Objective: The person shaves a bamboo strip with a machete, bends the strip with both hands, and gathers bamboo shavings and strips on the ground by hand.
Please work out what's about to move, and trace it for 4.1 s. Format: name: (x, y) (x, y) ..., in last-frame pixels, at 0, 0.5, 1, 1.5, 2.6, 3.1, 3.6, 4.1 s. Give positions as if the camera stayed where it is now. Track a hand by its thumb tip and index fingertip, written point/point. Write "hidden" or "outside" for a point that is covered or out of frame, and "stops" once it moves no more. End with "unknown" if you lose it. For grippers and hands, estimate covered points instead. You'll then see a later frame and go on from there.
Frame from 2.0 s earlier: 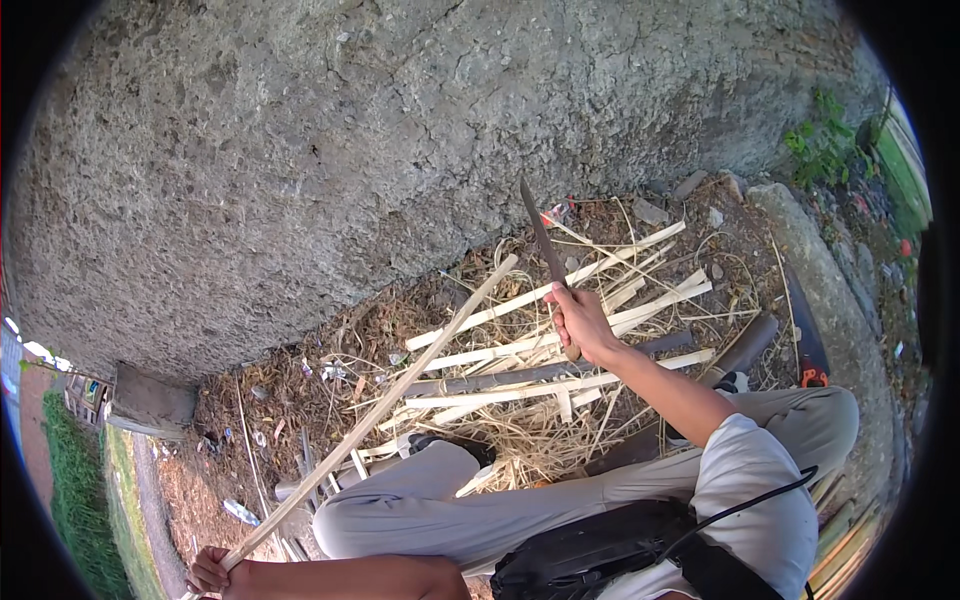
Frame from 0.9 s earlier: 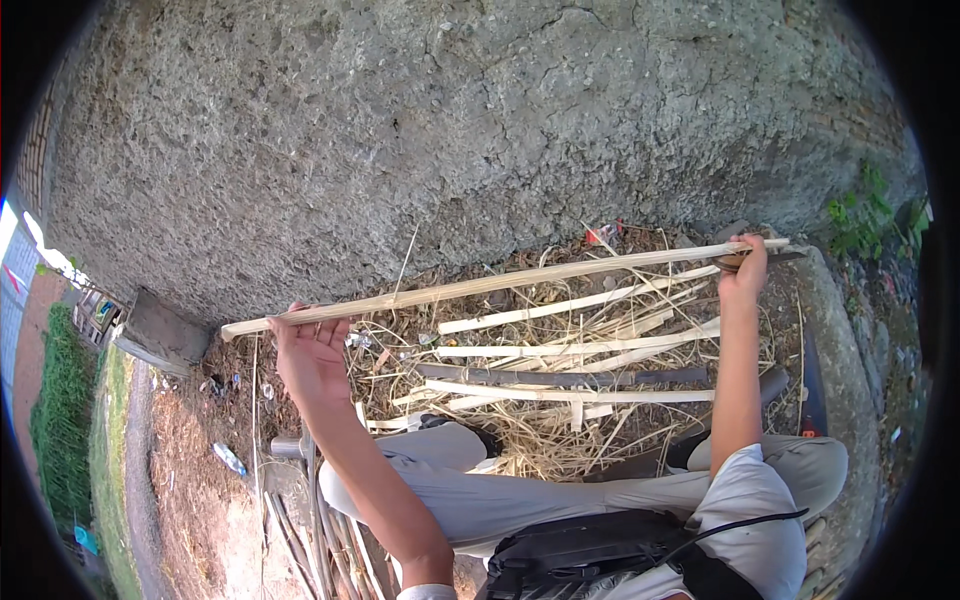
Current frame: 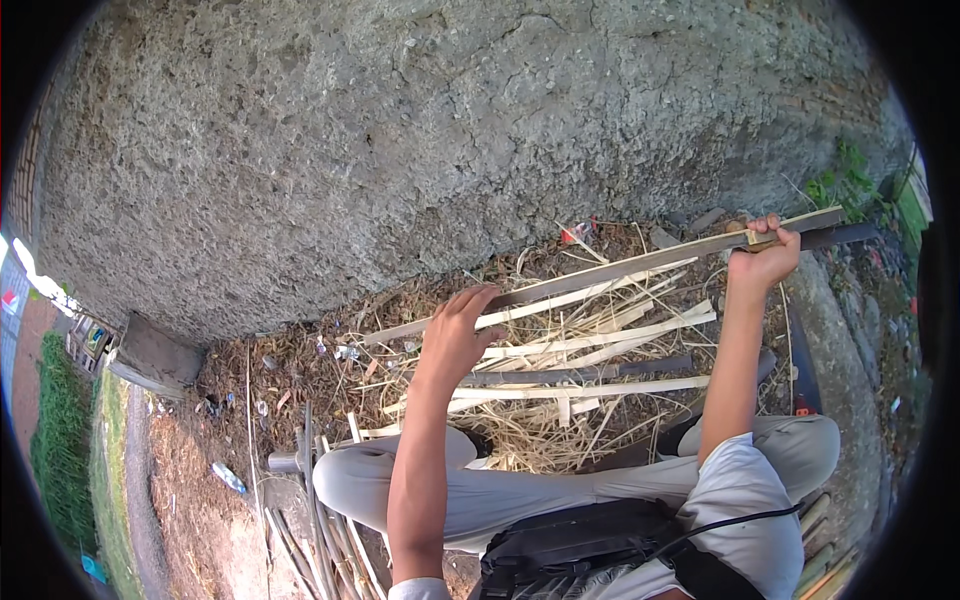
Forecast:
machete with wooden handle: (810, 240) (798, 232) (784, 206) (800, 204) (630, 274) (627, 333) (611, 320) (594, 306)
thin bamboo strip with dark bark: (600, 274) (625, 266) (655, 236) (708, 222) (381, 320) (384, 371) (381, 382) (380, 362)
left hand: (495, 323)/(488, 283) (490, 313)/(497, 293) (497, 315)/(485, 304) (588, 330)/(557, 255) (377, 317)/(378, 279) (277, 329)/(304, 305) (204, 414)/(223, 335) (174, 340)/(221, 341)
right hand: (780, 224)/(777, 224) (780, 212)/(769, 201) (766, 193)/(761, 189) (736, 206)/(758, 216) (621, 295)/(642, 281) (631, 350)/(643, 347) (617, 338)/(625, 324) (614, 331)/(626, 356)

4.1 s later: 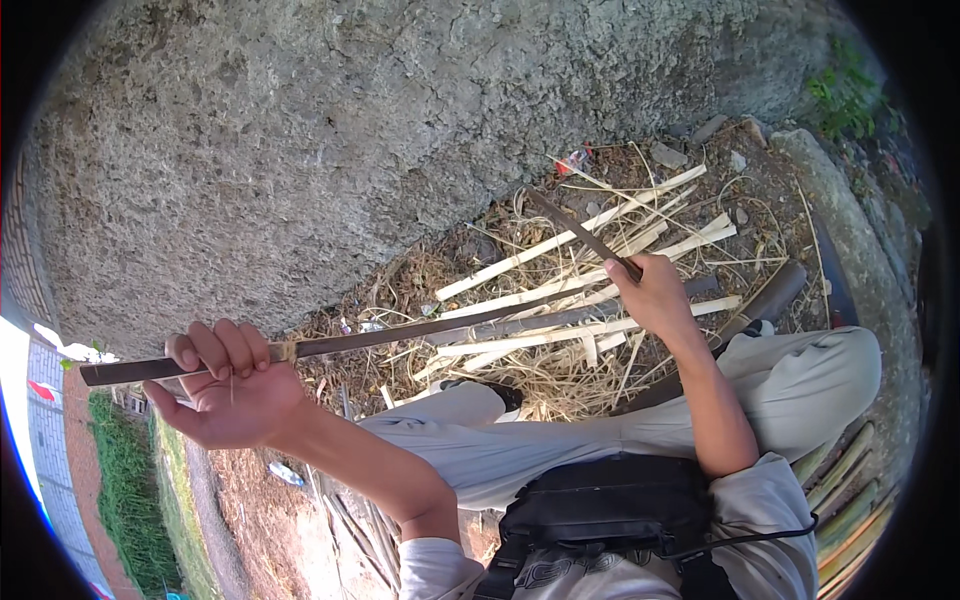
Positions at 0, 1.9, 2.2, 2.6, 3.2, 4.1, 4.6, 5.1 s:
machete with wooden handle: (585, 237) (380, 317) (431, 304) (458, 308) (389, 330) (443, 316) (508, 318) (550, 314)
thin bamboo strip with dark bark: (338, 343) (405, 342) (400, 337) (421, 344) (399, 351) (389, 339) (381, 320) (375, 326)
left hand: (154, 370)/(187, 360) (120, 436)/(200, 414) (123, 413)/(195, 398) (133, 442)/(217, 439) (136, 446)/(190, 446) (131, 408)/(181, 420) (125, 327)/(161, 343) (125, 346)/(163, 354)
right hand: (611, 261)/(630, 286) (472, 361)/(493, 383) (490, 352)/(504, 372) (493, 337)/(515, 357) (467, 363)/(492, 386) (500, 351)/(517, 366) (530, 333)/(543, 344) (565, 327)/(577, 342)

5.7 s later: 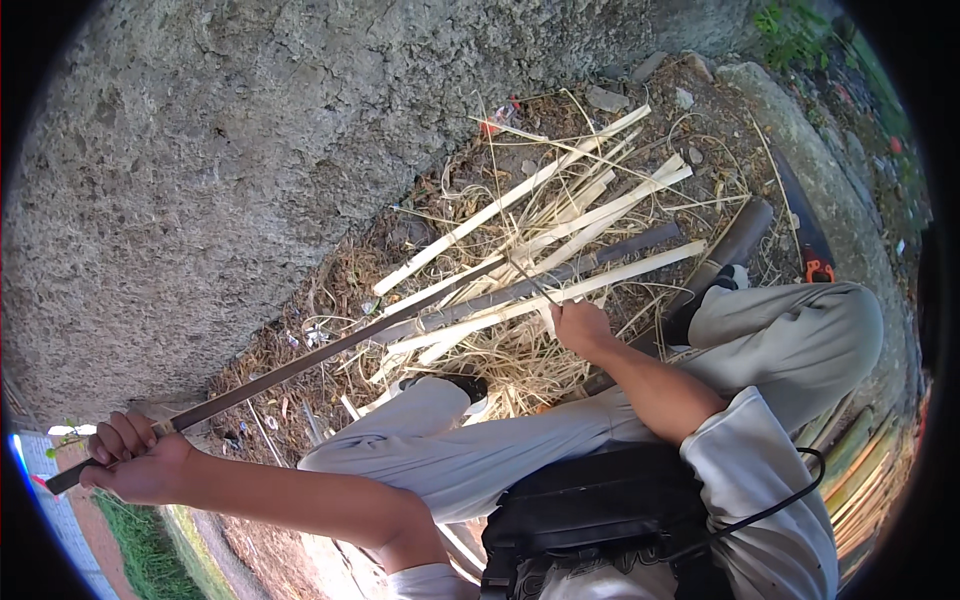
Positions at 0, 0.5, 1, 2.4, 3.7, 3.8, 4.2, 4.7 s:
machete with wooden handle: (537, 286) (534, 280) (474, 290) (623, 130) (620, 165) (623, 166) (643, 172) (692, 61)
thin bamboo strip with dark bark: (297, 364) (314, 395) (353, 374) (520, 187) hidden hidden hidden hidden
left hand: (79, 477)/(105, 445) (132, 581)/(153, 571) outside (261, 244)/(273, 251) (843, 311)/(863, 300) (793, 207)/(802, 212) (419, 259)/(419, 285) (458, 295)/(453, 287)
right hand: (553, 301)/(569, 312) (555, 296)/(571, 312) (492, 292)/(501, 325) (617, 147)/(613, 166) (606, 173)/(600, 186) (605, 175)/(605, 192) (605, 186)/(611, 195) (726, 153)/(732, 160)

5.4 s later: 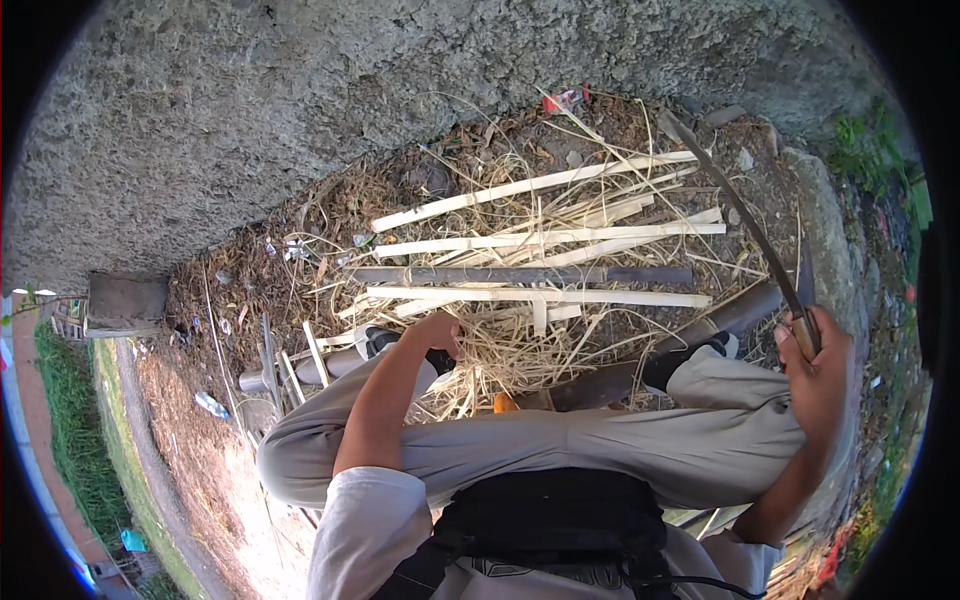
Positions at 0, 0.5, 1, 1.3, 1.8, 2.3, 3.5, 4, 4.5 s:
machete with wooden handle: (754, 232) (764, 260) (753, 258) (755, 251) (760, 279) (762, 300) (770, 324) (765, 318) (759, 292)
bamboo strip with dark bark: (522, 274) (522, 274) (522, 274) (522, 274) (522, 274) (522, 274) (550, 258) stops
tangle of bamboo shavings: (502, 357) (506, 353) (505, 348) (502, 328) (510, 342) stops
left hand: (457, 353)/(450, 337) (464, 353)/(474, 316) (475, 321)/(476, 321) (465, 273)/(460, 269) (488, 385)/(503, 345) (509, 263)/(501, 265) (500, 281)/(496, 239) (503, 287)/(493, 247) (500, 283)/(488, 243)
right hand: (786, 330)/(793, 325) (784, 334)/(795, 326) (777, 336)/(789, 324) (779, 331)/(790, 321) (774, 338)/(789, 324) (774, 353)/(790, 343) (776, 381)/(794, 366) (769, 380)/(787, 363) (770, 374)/(787, 359)

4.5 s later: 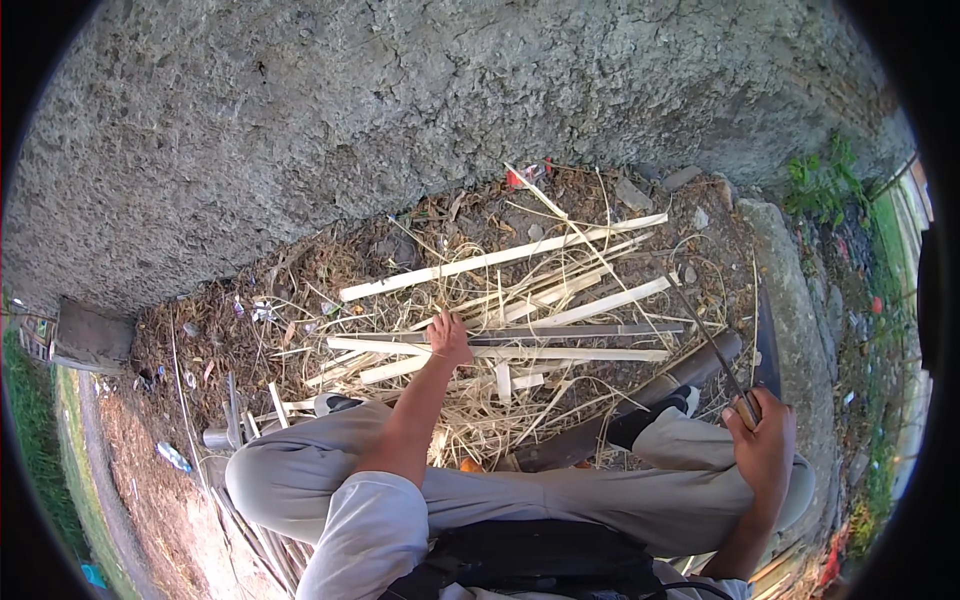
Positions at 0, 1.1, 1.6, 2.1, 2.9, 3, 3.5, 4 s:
machete with wooden handle: (713, 345) (707, 331) (727, 359) (729, 376) (718, 375) (719, 373) (716, 373) (714, 367)
bamboo strip with dark bark: (510, 333) (505, 296) (427, 215) (379, 254) (409, 206) (417, 227) (469, 218) (436, 252)
pale bamboo strip: (501, 352) (484, 319) (491, 331) stops
pale bamboo strip: hidden (499, 301) (410, 215) (438, 248) (483, 300) stops
left hand: (463, 353)/(450, 314) (468, 321)/(462, 292) (401, 205)/(417, 188) (351, 268)/(333, 237) (340, 296)/(329, 284) (349, 291)/(333, 290) (369, 295)/(375, 314) (371, 300)/(360, 273)

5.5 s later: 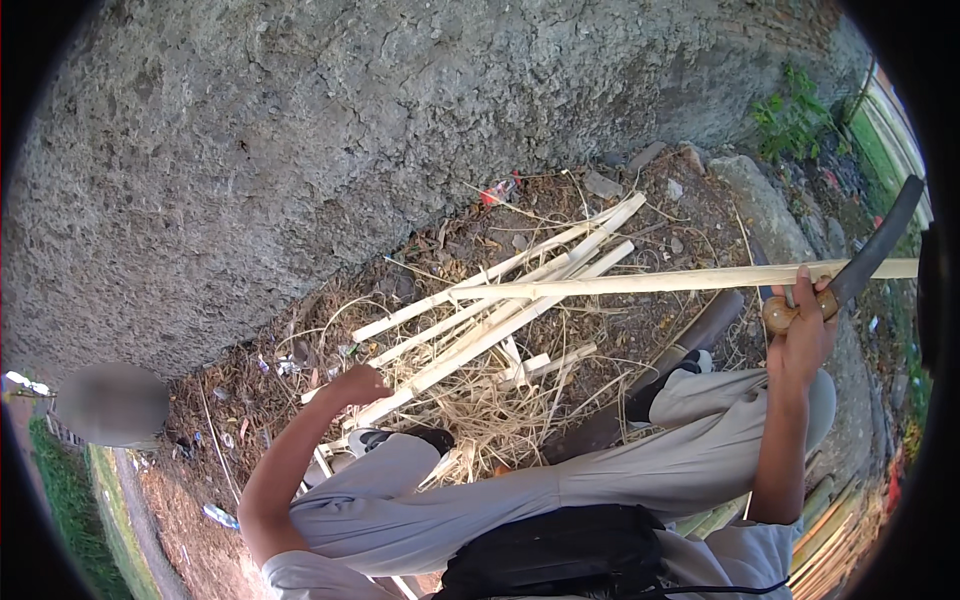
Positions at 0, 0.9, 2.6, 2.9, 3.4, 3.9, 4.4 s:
machete with wooden handle: (864, 264) (790, 273) (773, 272) (770, 265) (765, 282) (752, 286) (751, 273)
bamboo strip with dark bark: (690, 279) (213, 341) hidden hidden hidden hidden hidden
pale bamboo strip: (495, 336) (495, 336) (500, 316) (519, 292) (290, 286) hidden hidden
left hand: (384, 393)/(376, 386) (229, 518)/(222, 513) (386, 375)/(379, 369) (367, 392)/(369, 377) (295, 510)/(285, 500) (366, 583)/(355, 579) (372, 431)/(357, 418)
right hand: (803, 267)/(813, 278) (774, 307)/(768, 302) (758, 300)/(752, 296) (752, 303)/(749, 299) (749, 318)/(748, 313) (740, 318)/(741, 312) (744, 311)/(744, 307)

